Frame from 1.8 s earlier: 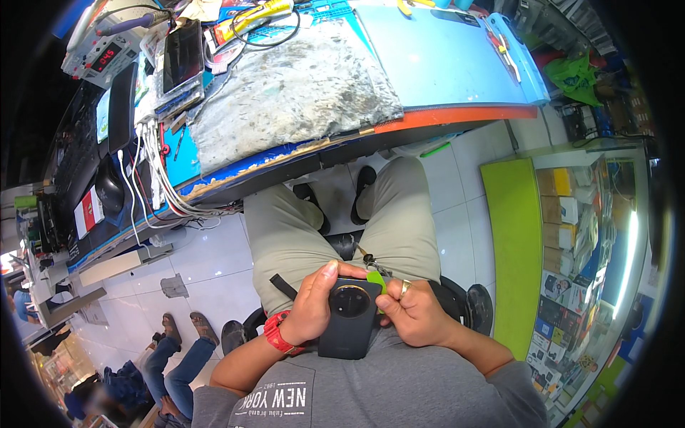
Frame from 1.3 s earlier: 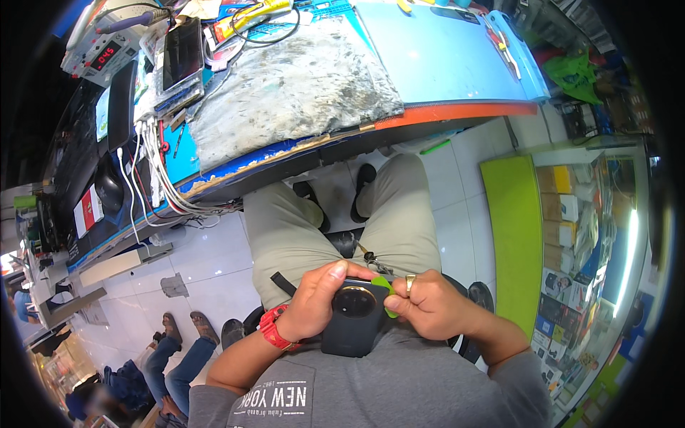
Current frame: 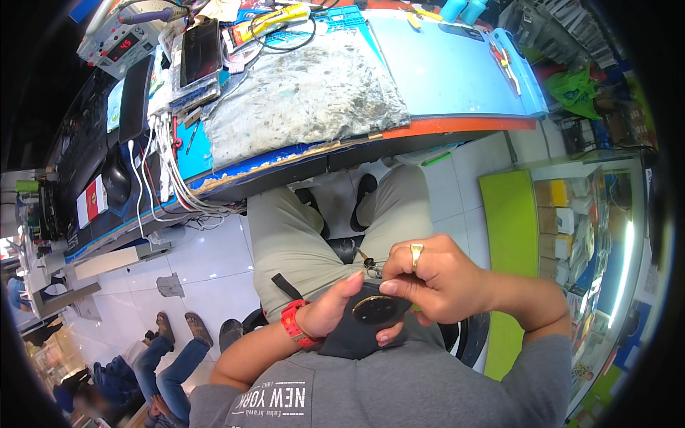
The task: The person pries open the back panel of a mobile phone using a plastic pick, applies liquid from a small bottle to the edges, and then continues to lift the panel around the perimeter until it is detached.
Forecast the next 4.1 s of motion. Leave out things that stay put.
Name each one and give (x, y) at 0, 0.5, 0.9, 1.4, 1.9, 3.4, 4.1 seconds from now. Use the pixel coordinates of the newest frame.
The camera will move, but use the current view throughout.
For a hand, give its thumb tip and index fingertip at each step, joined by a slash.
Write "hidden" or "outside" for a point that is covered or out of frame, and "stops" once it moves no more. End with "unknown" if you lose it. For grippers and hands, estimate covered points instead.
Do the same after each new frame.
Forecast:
dark smartphone with round camera module: (362, 322) (361, 316) (366, 320) (359, 322) (354, 321) (347, 290) (314, 266)
green plastic pry pick: hidden (404, 281) (417, 290) (391, 285) (376, 283) (408, 249) (385, 263)
left hand: (348, 262)/(412, 311) (337, 259)/(411, 296) (368, 265)/(418, 307) (350, 271)/(411, 303) (342, 270)/(404, 301) (270, 256)/(331, 248) (340, 293)/(284, 210)
right hand: (386, 285)/(394, 284) (403, 279)/(404, 269) (422, 297)/(427, 285) (395, 293)/(401, 281) (380, 292)/(387, 279) (404, 257)/(396, 259) (378, 265)/(369, 271)

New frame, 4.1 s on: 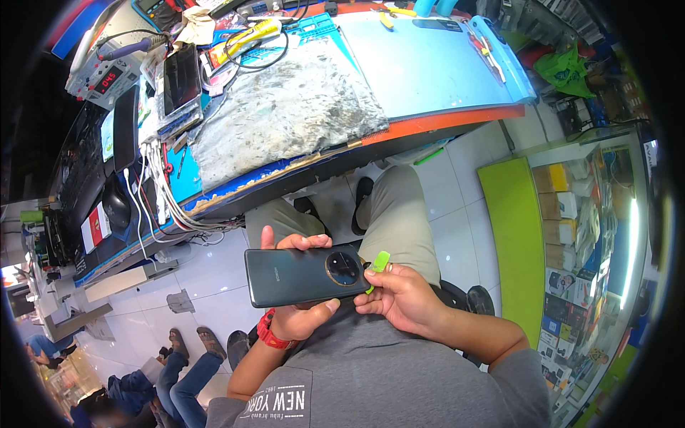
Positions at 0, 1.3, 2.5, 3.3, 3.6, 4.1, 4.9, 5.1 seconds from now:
dark smartphone with round camera module: (306, 276) (293, 278) (241, 107) (251, 105) stops
green plastic pry pick: (378, 267) (362, 294) (350, 144) (323, 127) (328, 130) (328, 119) (333, 127) (328, 130)
left hand: (333, 300)/(272, 225) (331, 316)/(270, 226) (256, 117)/(246, 85) (274, 113)/(242, 86) (277, 112)/(246, 88) (280, 109)/(250, 88) (280, 116)/(250, 96) (272, 110)/(264, 95)
right hand: (370, 270)/(363, 277) (356, 293)/(361, 305) (344, 148)/(332, 164) (309, 135)/(306, 107) (312, 133)/(313, 123) (327, 123)/(326, 115) (348, 141)/(360, 136) (344, 142)/(352, 138)

